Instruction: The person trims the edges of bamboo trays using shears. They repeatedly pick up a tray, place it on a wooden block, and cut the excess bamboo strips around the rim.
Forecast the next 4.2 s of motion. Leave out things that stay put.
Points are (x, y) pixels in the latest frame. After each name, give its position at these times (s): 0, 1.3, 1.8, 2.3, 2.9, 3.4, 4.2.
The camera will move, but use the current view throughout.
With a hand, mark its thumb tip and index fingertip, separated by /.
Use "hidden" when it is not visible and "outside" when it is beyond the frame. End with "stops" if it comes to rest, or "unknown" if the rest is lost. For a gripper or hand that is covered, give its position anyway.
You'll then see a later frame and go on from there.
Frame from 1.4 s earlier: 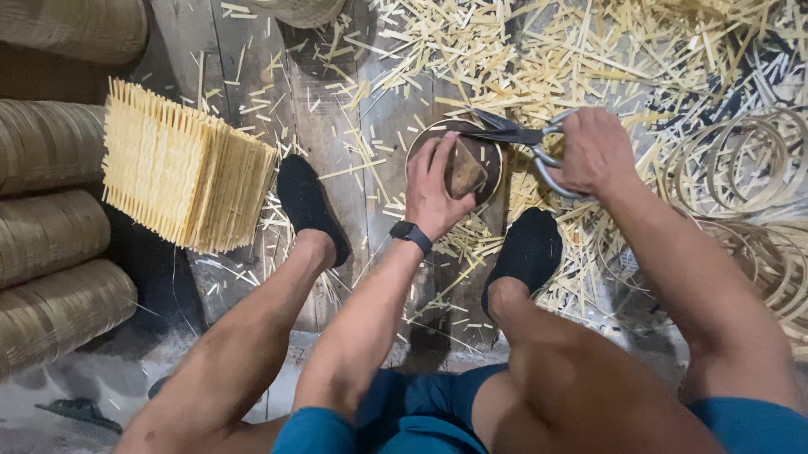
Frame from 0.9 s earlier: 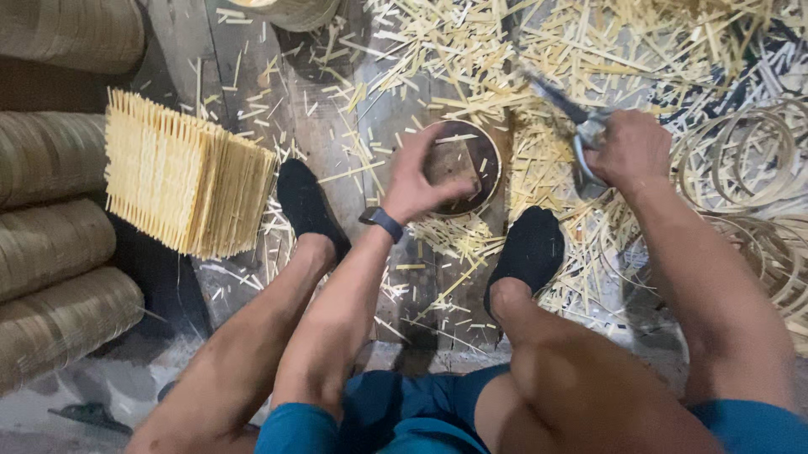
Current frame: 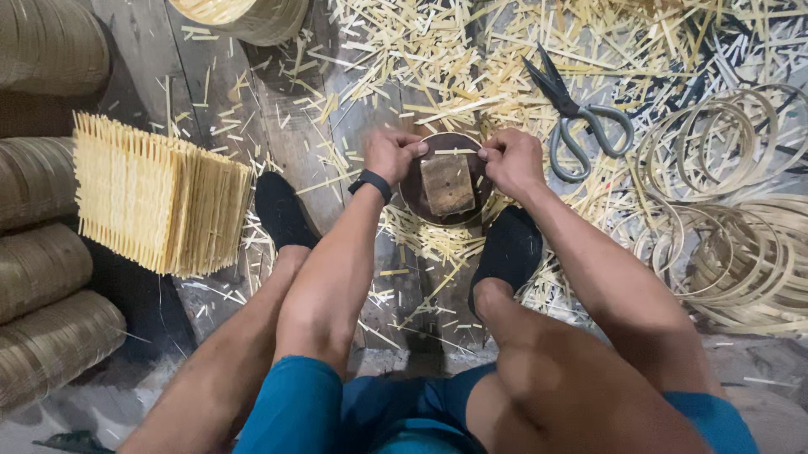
round wooden mold with block handle: (447, 179) (448, 173) (464, 180) (545, 155) (617, 165) (558, 145) (551, 137)
round woven bamboo tray: (447, 182) (449, 179) (448, 173) (492, 188) (429, 180) (400, 165) outside
left hand: (423, 148)/(419, 140) (427, 211)/(429, 212) (435, 191)/(425, 163) (389, 154)/(391, 153) (383, 165)/(384, 162) (449, 188)/(445, 172) (228, 26)/(236, 28)
right hand: (483, 150)/(486, 149) (486, 191)/(491, 193) (446, 202)/(476, 168) (562, 160)/(574, 127) (643, 166)/(624, 159) (542, 152)/(589, 112) (537, 147)/(584, 101)

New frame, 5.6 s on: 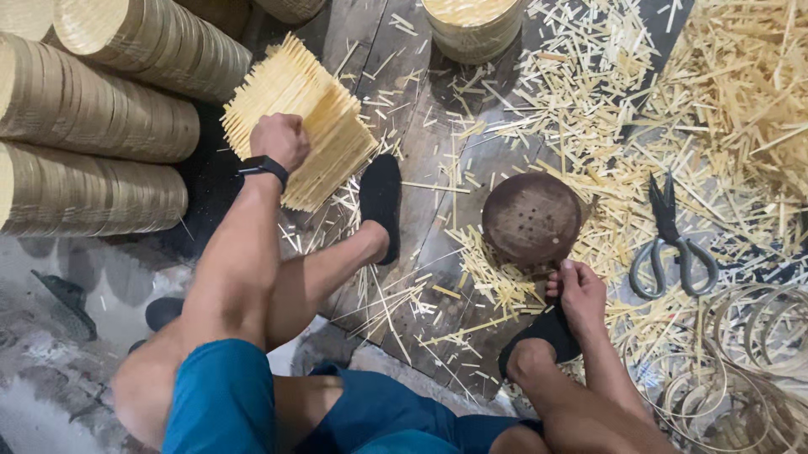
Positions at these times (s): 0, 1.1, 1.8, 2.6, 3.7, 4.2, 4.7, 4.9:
woven bamboo mat / tray base: (278, 101) (547, 222) stops
thin bamboo hoop: hidden hidden (785, 318) (603, 358) (551, 246) (544, 204) (538, 212) (539, 214)
left hand: (308, 128)/(302, 132) (485, 209)/(478, 200) (544, 194)/(542, 187) (612, 183)/(582, 260) (541, 153)/(513, 172) (501, 167)/(503, 174) (496, 192)/(491, 185) (498, 190)/(492, 187)
right hand: (567, 263)/(557, 269) (575, 241)/(582, 233) (756, 315)/(758, 318) (602, 264)/(609, 268) (622, 203)/(629, 250) (601, 223)/(608, 218) (588, 228)/(596, 227) (590, 231)/(598, 230)

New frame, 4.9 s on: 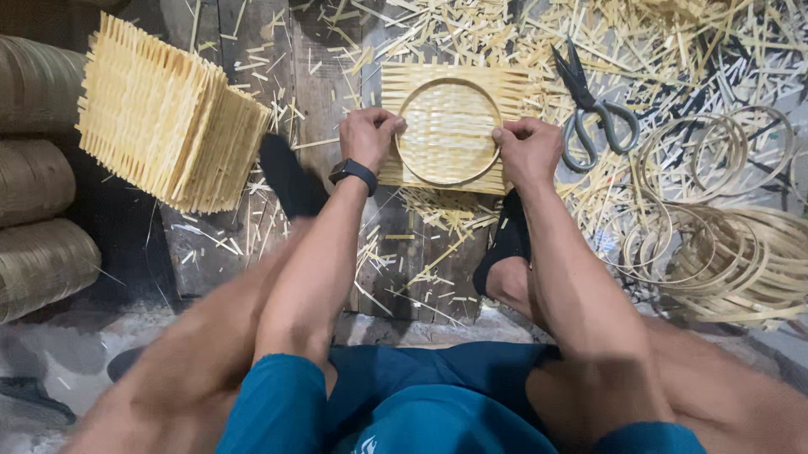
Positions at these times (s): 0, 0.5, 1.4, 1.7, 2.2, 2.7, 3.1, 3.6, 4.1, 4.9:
woven bamboo mat / tray base: (451, 129) (451, 129) (463, 141) (463, 140) (460, 141) (462, 139) (460, 137) (453, 134) (450, 132) (444, 145)
thin bamboo hoop: (448, 131) (450, 137) (457, 147) (456, 145) (452, 143) (457, 142) (451, 140) (452, 136) (449, 134) (444, 143)
left hand: (400, 121)/(393, 120) (400, 128)/(396, 122) (460, 93)/(459, 85) (457, 94)/(457, 86) (457, 90)/(456, 81) (458, 88)/(454, 85) (453, 86)/(447, 87) (453, 76)/(453, 73) (449, 75)/(434, 88) (411, 103)/(400, 104)
right hand: (500, 130)/(507, 126) (497, 134)/(506, 133) (440, 187)/(438, 207) (441, 189)/(441, 207) (445, 189)/(455, 181) (445, 194)/(444, 215) (439, 185)/(444, 202) (473, 72)/(480, 86) (479, 79)/(477, 107) (447, 56)/(457, 56)

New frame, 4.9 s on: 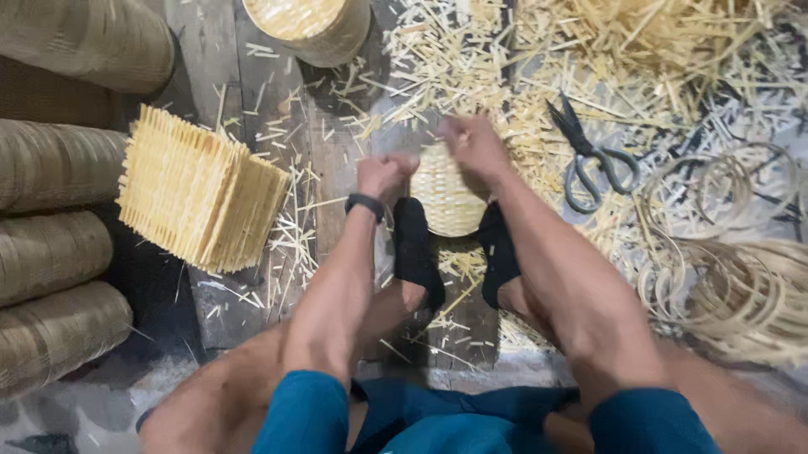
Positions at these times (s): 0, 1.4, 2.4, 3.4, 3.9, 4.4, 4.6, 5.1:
large metal shears: (586, 151) (586, 151) (544, 196) (515, 167) (529, 170) (523, 167) (510, 163) (526, 166)
round wooden mold with block handle: hidden (450, 177) (470, 181) (474, 184) (468, 180) stops
woven bamboo mat / tray base: (447, 192) (450, 177) (471, 180) (476, 182) (471, 179) stops
left hand: (414, 156)/(405, 157) (362, 185)/(362, 178) (473, 206)/(465, 160) (449, 208)/(487, 166) (463, 216)/(465, 155) (474, 199)/(439, 151) (466, 203)/(451, 154) (448, 212)/(474, 164)
right hand: (441, 117)/(451, 114) (414, 209)/(423, 157) (533, 211)/(562, 202) (533, 180)/(553, 173) (542, 178)/(555, 169) (534, 182)/(554, 164) (539, 168)/(550, 169) (533, 177)/(549, 170)

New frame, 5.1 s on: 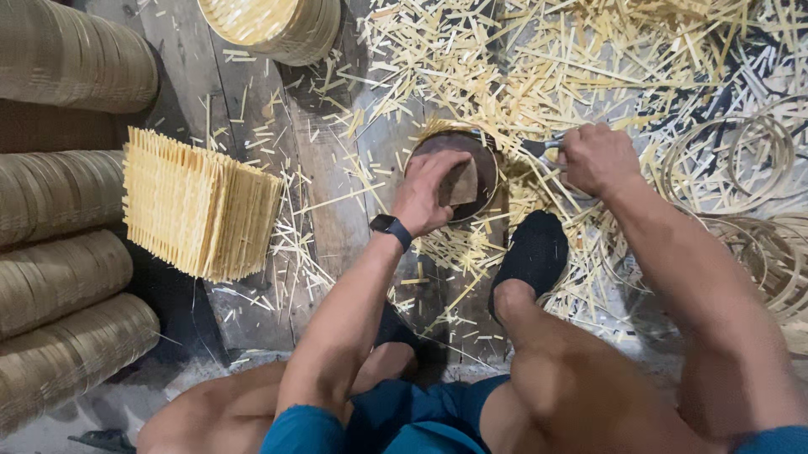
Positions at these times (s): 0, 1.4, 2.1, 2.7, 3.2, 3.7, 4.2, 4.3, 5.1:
large metal shears: (540, 148) (546, 140) (623, 110) stops
round wooden mold with block handle: (454, 175) (459, 178) (458, 178) (473, 192) (474, 185) (473, 178) (488, 178) (485, 189) (567, 178)
woven bamboo mat / tray base: (454, 175) (458, 180) (458, 179) (473, 193) (473, 188) (473, 181) (467, 155) (459, 164) (429, 95)
left hand: (443, 210)/(464, 159) (456, 216)/(458, 147) (440, 140)/(437, 132) (454, 145)/(451, 141) (433, 185)/(429, 186) (455, 205)/(456, 209) (451, 176)/(451, 159) (441, 171)/(444, 161) (428, 157)/(437, 141)
right hand: (549, 160)/(570, 149) (556, 165)/(586, 143) (598, 155)/(633, 128) (510, 185)/(518, 178) (515, 189)/(517, 190) (505, 197)/(505, 207) (485, 197)/(501, 174) (494, 198)/(496, 183) (589, 182)/(592, 160)

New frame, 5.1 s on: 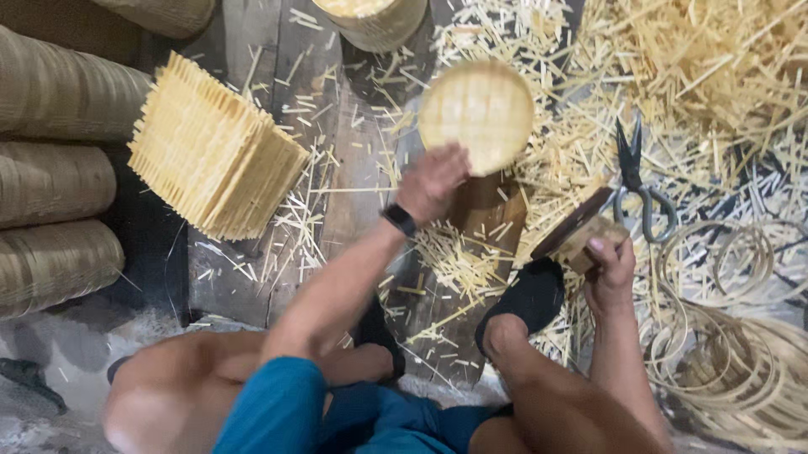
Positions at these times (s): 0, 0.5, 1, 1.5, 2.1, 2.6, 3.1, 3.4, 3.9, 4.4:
round wooden mold with block handle: (579, 232) (579, 231) (523, 210) (458, 192) (458, 192) hidden hidden hidden hidden hidden
woven bamboo mat / tray base: (476, 117) outside outside stops
square woven bamboo mat: (192, 136) (192, 136) (192, 136) (192, 136) (172, 115) (470, 189) (463, 188) (463, 182) (458, 196) (458, 196)
thin bamboo hoop: hidden hidden hidden hidden hidden hidden hidden hidden (671, 302) (741, 292)
left hand: (454, 174)/(468, 162) (351, 12)/outside (442, 126)/(416, 101) (316, 148)/(297, 132) (212, 125)/(207, 144) (460, 254)/(462, 236) (422, 196)/(413, 189) (422, 191)/(412, 179) (367, 159)/(342, 141) (554, 217)/(570, 189)
right hand: (598, 241)/(601, 222) (595, 246)/(600, 224) (571, 218)/(532, 197) (497, 222)/(492, 225) (518, 230)/(509, 235) (502, 202)/(509, 190) (511, 202)/(520, 188) (528, 195)/(547, 188) (676, 286)/(686, 280) outside

